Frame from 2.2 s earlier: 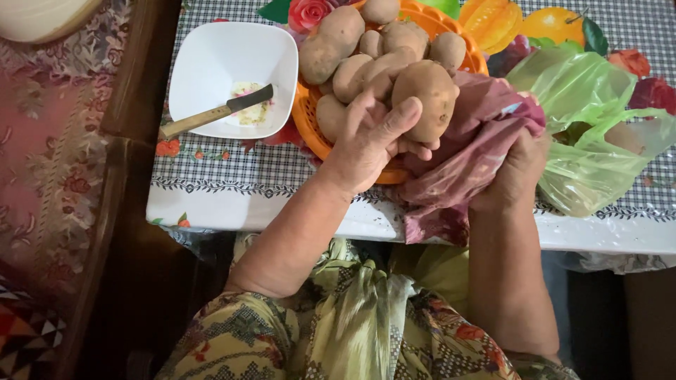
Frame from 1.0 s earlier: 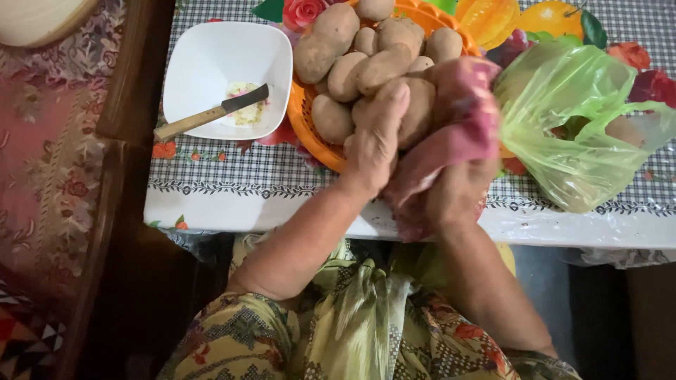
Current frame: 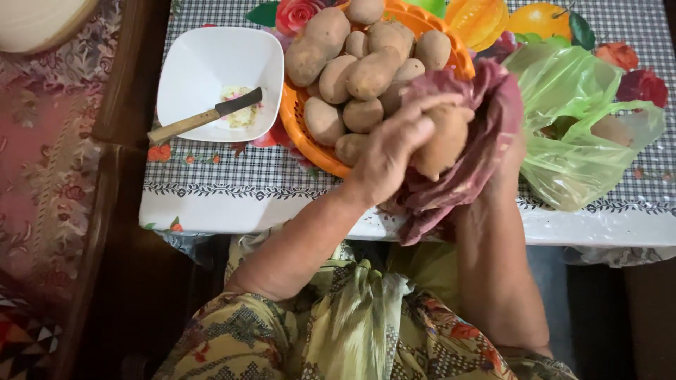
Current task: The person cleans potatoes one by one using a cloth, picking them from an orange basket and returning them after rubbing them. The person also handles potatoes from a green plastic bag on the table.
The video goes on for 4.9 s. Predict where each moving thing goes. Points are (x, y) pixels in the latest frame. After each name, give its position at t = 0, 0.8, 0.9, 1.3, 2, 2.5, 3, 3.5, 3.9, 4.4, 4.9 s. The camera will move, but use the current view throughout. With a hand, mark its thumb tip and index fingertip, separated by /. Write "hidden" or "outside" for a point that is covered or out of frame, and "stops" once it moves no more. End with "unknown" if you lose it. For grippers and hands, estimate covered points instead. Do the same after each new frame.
large brown potato: (441, 139) (441, 146) (447, 149) (415, 115) (433, 146) (443, 135) (433, 100) (443, 127) (456, 125) (434, 106) (431, 104)
dark pink cloth: (475, 148) (476, 129) (483, 136) (471, 140) (463, 145) (472, 170) (506, 135) (478, 136) (501, 153) (483, 153) (497, 148)
left hand: (424, 120)/(460, 101) (466, 153)/(442, 143) (468, 158)/(447, 153) (399, 94)/(418, 91) (461, 159)/(428, 115) (449, 138)/(435, 101) (426, 135)/(418, 76) (446, 160)/(453, 124) (443, 162)/(446, 109) (403, 103)/(431, 82) (410, 118)/(418, 76)
right hand: (512, 80)/(461, 75) (500, 97)/(473, 109) (518, 81)/(494, 89) (526, 94)/(489, 80) (448, 113)/(437, 112) (502, 84)/(481, 86) (535, 94)/(518, 85) (466, 86)/(458, 78) (533, 69)/(517, 65) (518, 95)/(502, 82) (534, 101)/(527, 78)

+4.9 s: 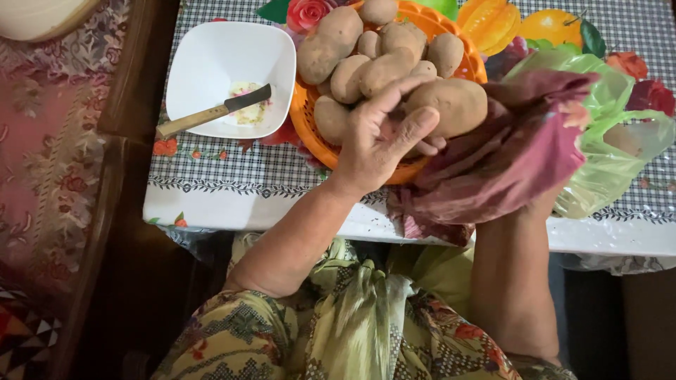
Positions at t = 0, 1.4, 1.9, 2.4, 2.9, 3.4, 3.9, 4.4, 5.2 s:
large brown potato: (447, 108) (437, 114) (460, 120) (469, 140) (453, 113) (453, 126) (472, 148) (445, 117) (428, 39)
dark pink cloth: (507, 153) (461, 158) (491, 162) (486, 174) (501, 153) (491, 155) (507, 171) (460, 171) (500, 159)
left hand: (425, 121)/(433, 79) (452, 129)/(432, 93) (437, 117)/(453, 98) (456, 150)/(461, 120) (427, 141)/(436, 80) (450, 157)/(450, 91) (446, 175)/(471, 115) (421, 119)/(450, 89) (436, 69)/(409, 13)
right hand: (547, 108)/(540, 85) (484, 113)/(475, 88) (525, 98)/(506, 85) (517, 101)/(502, 107) (544, 83)/(525, 80) (491, 122)/(490, 95) (543, 98)/(526, 93) (477, 139)/(489, 98) (577, 106)/(556, 99)

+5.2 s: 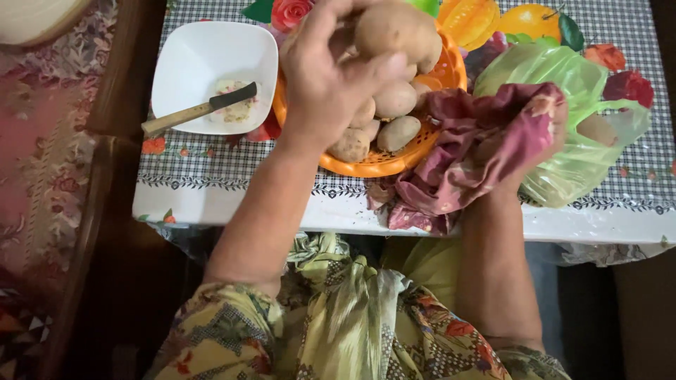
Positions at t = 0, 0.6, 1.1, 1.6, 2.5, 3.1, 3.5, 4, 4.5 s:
large brown potato: (395, 34) (398, 17) (400, 9) stops
flat oval brown potato: hidden hidden hidden hidden (573, 77) (380, 71) (355, 70) (409, 109) (424, 126)
dark pink cloth: (477, 151) (462, 183) (428, 186) (421, 206) (426, 195) (470, 159) (467, 142) (476, 143) (452, 131)
left hand: (403, 62)/(376, 9) (417, 10)/(404, 14) (511, 63)/(504, 52) (532, 107)/(553, 97) (558, 94)/(564, 71) (353, 75)/(372, 43) (326, 78)/(343, 34) (393, 114)/(408, 77) (429, 153)/(423, 97)
right hand: (546, 97)/(526, 91) (471, 127)/(464, 145) (434, 123)/(432, 135) (437, 134)/(443, 117) (444, 119)/(439, 115) (541, 97)/(521, 92) (537, 86)/(499, 75) (509, 92)/(482, 75) (466, 126)/(467, 97)

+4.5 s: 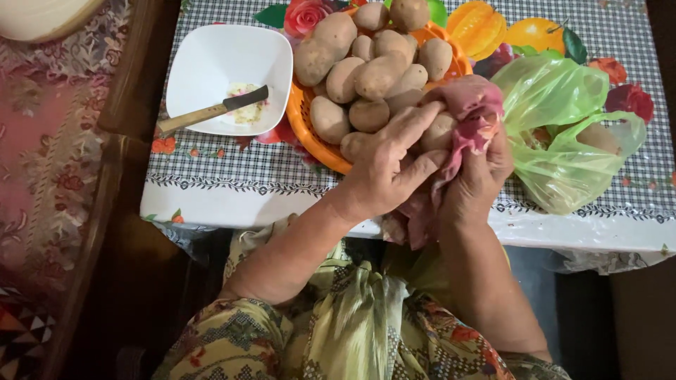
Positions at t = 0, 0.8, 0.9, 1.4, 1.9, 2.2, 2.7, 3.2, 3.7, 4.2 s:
flat oval brown potato: (435, 131) (432, 113) (436, 117) (444, 134) (464, 138) (443, 124) (461, 176) (449, 128) (433, 125) (445, 116)
dark pink cloth: (462, 137) (466, 147) (467, 137) (479, 139) (494, 156) (489, 149) (481, 137) (494, 153) (458, 132) (483, 144)
left hand: (441, 157)/(436, 103) (427, 138)/(416, 96) (434, 145)/(419, 104) (449, 166)/(430, 125) (443, 158)/(449, 115) (439, 150)/(431, 100) (460, 197)/(479, 161) (429, 154)/(438, 104) (430, 147)/(436, 107) (432, 148)/(428, 98)
right hand: (476, 133)/(476, 104) (498, 111)/(460, 90) (481, 114)/(459, 87) (477, 134)/(465, 109) (533, 98)/(506, 89) (528, 109)/(496, 120) (502, 109)/(478, 109) (543, 76)/(502, 73) (467, 125)/(470, 103) (541, 96)/(501, 74)

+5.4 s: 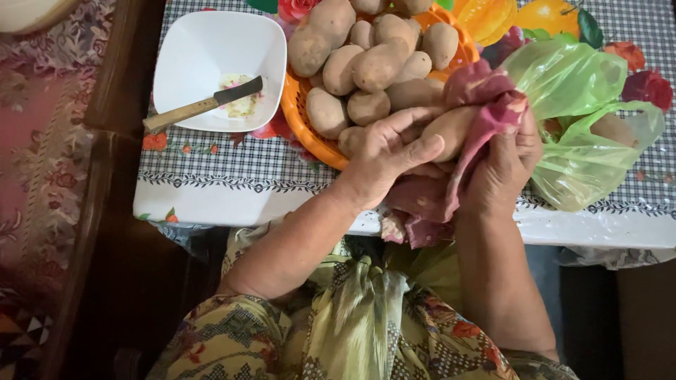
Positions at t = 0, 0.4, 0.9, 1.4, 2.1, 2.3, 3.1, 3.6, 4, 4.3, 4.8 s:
flat oval brown potato: (450, 132) (459, 128) (440, 106) (461, 129) (429, 101) (431, 103) (425, 103) (434, 110) (460, 137) (472, 163) (456, 128)
dark pink cloth: (475, 132) (487, 149) (456, 125) (487, 149) (447, 132) (451, 131) (477, 146) (443, 146) (492, 134) (503, 134) (495, 158)
left hand: (432, 141)/(445, 115) (428, 125)/(455, 115) (423, 121)/(435, 109) (438, 138)/(456, 121) (424, 131)/(428, 91) (431, 138)/(427, 91) (407, 118)/(425, 83) (432, 141)/(434, 102) (452, 175)/(443, 114) (461, 193)/(474, 135) (429, 141)/(445, 104)
right hand: (503, 113)/(496, 93) (534, 93)/(480, 79) (463, 126)/(473, 89) (491, 93)/(473, 84) (446, 124)/(455, 118) (458, 121)/(465, 118) (504, 103)/(503, 79) (450, 139)/(459, 102) (496, 109)/(484, 94) (528, 105)/(507, 96) (601, 112)/(526, 107)

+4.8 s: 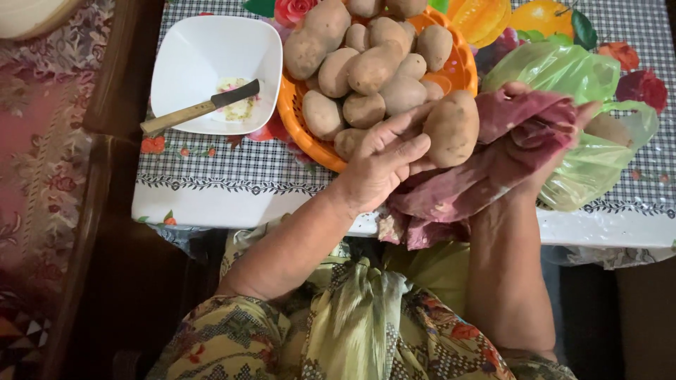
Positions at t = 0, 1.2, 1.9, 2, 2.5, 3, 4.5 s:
flat oval brown potato: (451, 129) (444, 134) (449, 163) (453, 165) (422, 120) (408, 122) (424, 151)
dark pink cloth: (491, 158) (474, 164) (475, 155) (482, 150) (498, 143) (431, 144) (437, 159)
left hand: (424, 142)/(441, 105) (428, 156)/(441, 107) (445, 184)/(463, 139) (448, 187)/(462, 137) (411, 146)/(415, 94) (415, 133)/(423, 107) (437, 157)/(445, 125)
right hand: (595, 112)/(521, 107) (529, 94)/(492, 92) (514, 100)/(486, 118) (513, 89)/(490, 109) (564, 102)/(571, 79) (461, 148)/(455, 101) (482, 124)/(460, 124)

